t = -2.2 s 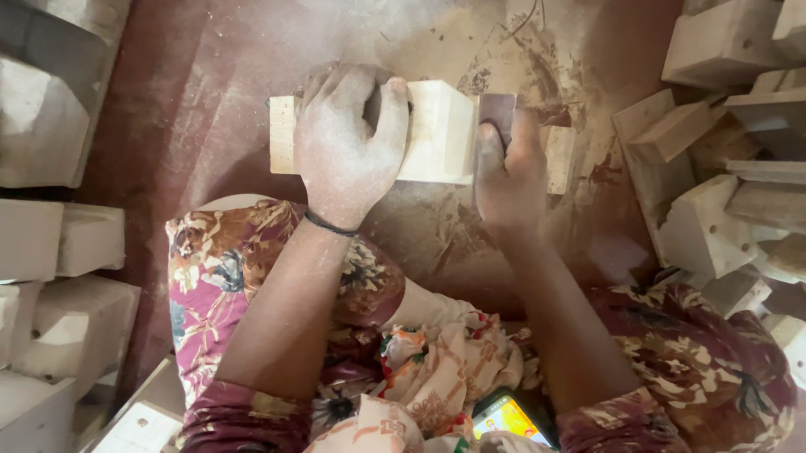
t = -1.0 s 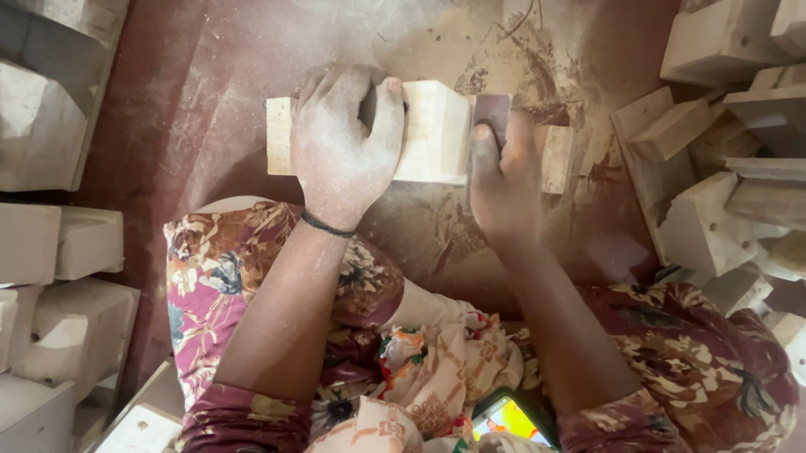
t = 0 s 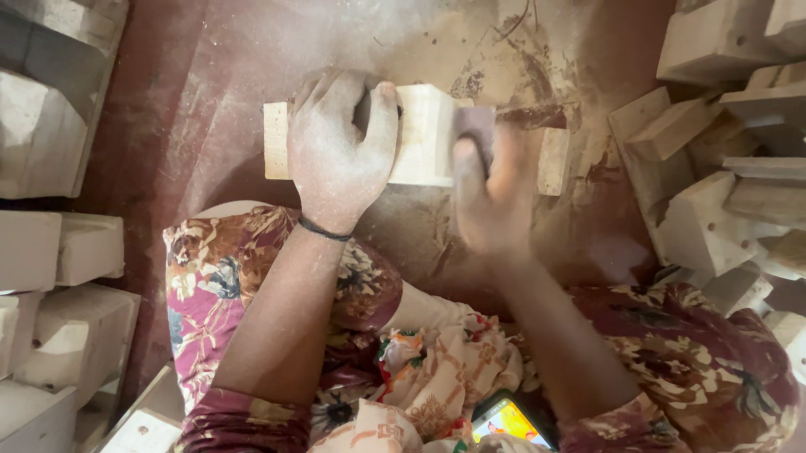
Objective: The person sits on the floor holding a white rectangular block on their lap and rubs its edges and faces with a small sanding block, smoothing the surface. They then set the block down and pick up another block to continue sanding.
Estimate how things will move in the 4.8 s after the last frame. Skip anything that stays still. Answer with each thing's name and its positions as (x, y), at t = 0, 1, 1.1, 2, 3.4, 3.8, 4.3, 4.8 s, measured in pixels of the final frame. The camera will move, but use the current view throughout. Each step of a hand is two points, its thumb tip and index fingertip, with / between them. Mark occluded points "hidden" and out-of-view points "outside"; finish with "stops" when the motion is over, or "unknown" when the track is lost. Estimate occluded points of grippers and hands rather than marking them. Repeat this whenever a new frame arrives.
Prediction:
white wooden block assembly on a plank: (375, 136) (375, 135) (375, 134) (375, 134) (378, 135) (376, 134) (375, 129) (376, 112)
small dark sanding block: (472, 136) (470, 142) (474, 133) (471, 139) (514, 113) (497, 119) (480, 122) (639, 143)
left hand: (384, 87)/(378, 95) (383, 86)/(378, 92) (384, 86)/(378, 94) (384, 84)/(379, 90) (390, 82)/(383, 90) (388, 85)/(383, 92) (385, 70)/(378, 76) (340, 32)/(335, 20)
right hand: (471, 144)/(475, 142) (475, 142)/(477, 127) (483, 133)/(483, 135) (478, 132)/(485, 118) (506, 115)/(505, 114) (496, 108)/(503, 106) (478, 90)/(485, 78) (652, 107)/(632, 131)

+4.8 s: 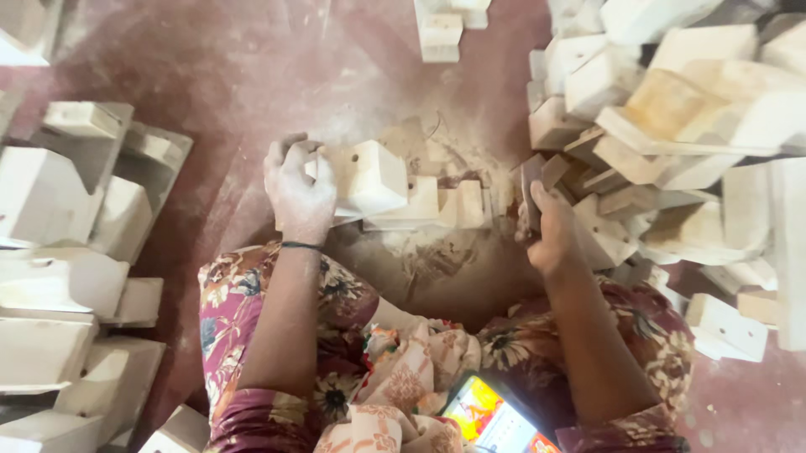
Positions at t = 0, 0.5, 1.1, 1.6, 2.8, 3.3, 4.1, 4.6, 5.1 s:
white wooden block assembly on a plank: (350, 182) (344, 192) (350, 207) (341, 195) (349, 193) (347, 195) (356, 179) (393, 189) (387, 213)
small dark sanding block: (531, 186) (533, 223) (512, 227) (453, 183) (443, 173) (447, 164) (491, 159) hidden hidden
left hand: (324, 137)/(321, 132) (376, 185)/(366, 166) (412, 176)/(407, 161) (386, 175)/(373, 138) (373, 211)/(334, 149) (375, 207)/(345, 138) (371, 199)/(385, 147) (407, 211)/(448, 207) (408, 197)/(373, 165)
right hand: (529, 163)/(525, 180) (534, 174)/(524, 183) (508, 181)/(501, 184) (432, 171)/(436, 159) (448, 175)/(449, 153) (424, 198)/(427, 162) (482, 160)/(482, 149) (459, 178)/(468, 171) (428, 184)/(466, 155)

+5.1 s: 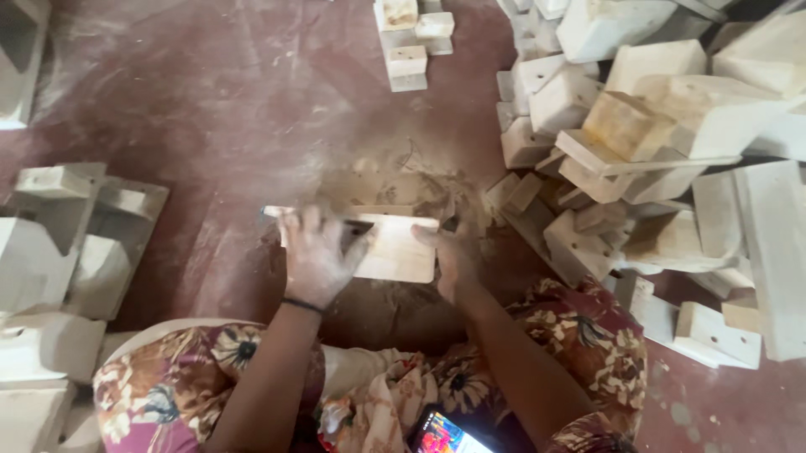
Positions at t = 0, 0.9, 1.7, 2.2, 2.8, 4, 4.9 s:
white wooden block assembly on a plank: (365, 245) (376, 229) (375, 225) (388, 233) (401, 247) (396, 228) (405, 230)
small dark sanding block: hidden (418, 193) (420, 212) (437, 216) (466, 221) (448, 223) (469, 212)
left hand: (385, 227)/(348, 198) (338, 286)/(289, 219) (350, 255)/(315, 216) (379, 258)/(324, 205) (384, 279)/(351, 249) (391, 260)/(334, 216) (399, 257)/(342, 219)
right hand: (402, 214)/(440, 180) (405, 202)/(426, 209) (401, 205)/(419, 186) (429, 199)/(436, 181) (455, 202)/(464, 197) (433, 200)/(451, 198) (460, 187)/(472, 178)

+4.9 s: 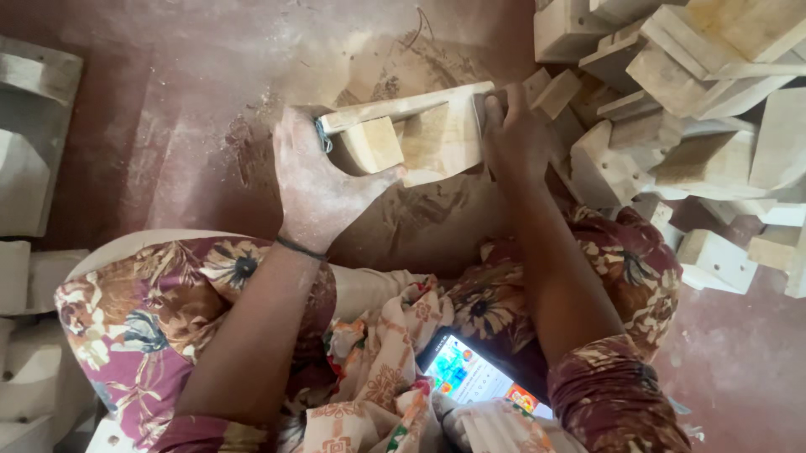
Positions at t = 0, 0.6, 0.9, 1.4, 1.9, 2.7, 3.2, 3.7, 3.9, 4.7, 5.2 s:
small dark sanding block: (484, 116) (457, 132) (483, 125) (486, 134) (481, 123) (448, 126) (478, 106) (466, 101) (468, 98) (458, 90) (475, 73)
right hand: (478, 82)/(492, 72) (454, 92)/(468, 84) (480, 92)/(490, 87) (492, 115)/(507, 106) (463, 145)/(493, 93) (460, 133)/(441, 115) (480, 109)/(469, 82) (481, 114)/(452, 86) (478, 102)/(456, 76) (468, 93)/(448, 64) (481, 82)/(459, 58)

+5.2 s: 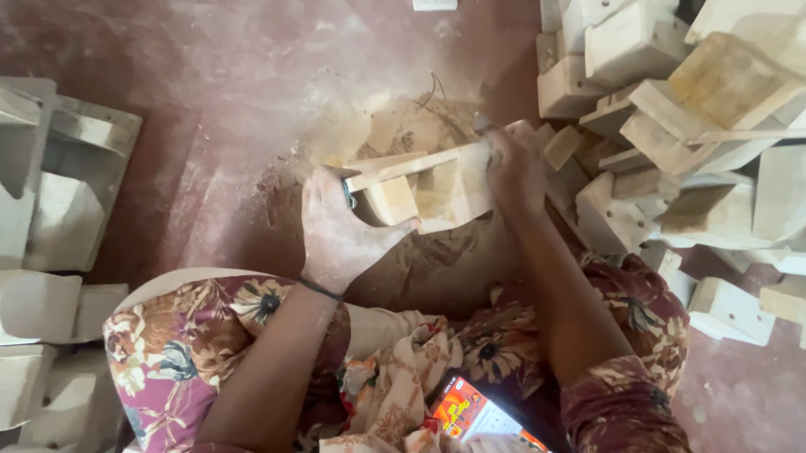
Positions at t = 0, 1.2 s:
small dark sanding block: (484, 128) (500, 137)
right hand: (490, 136)/(469, 116) (493, 130)/(486, 107)

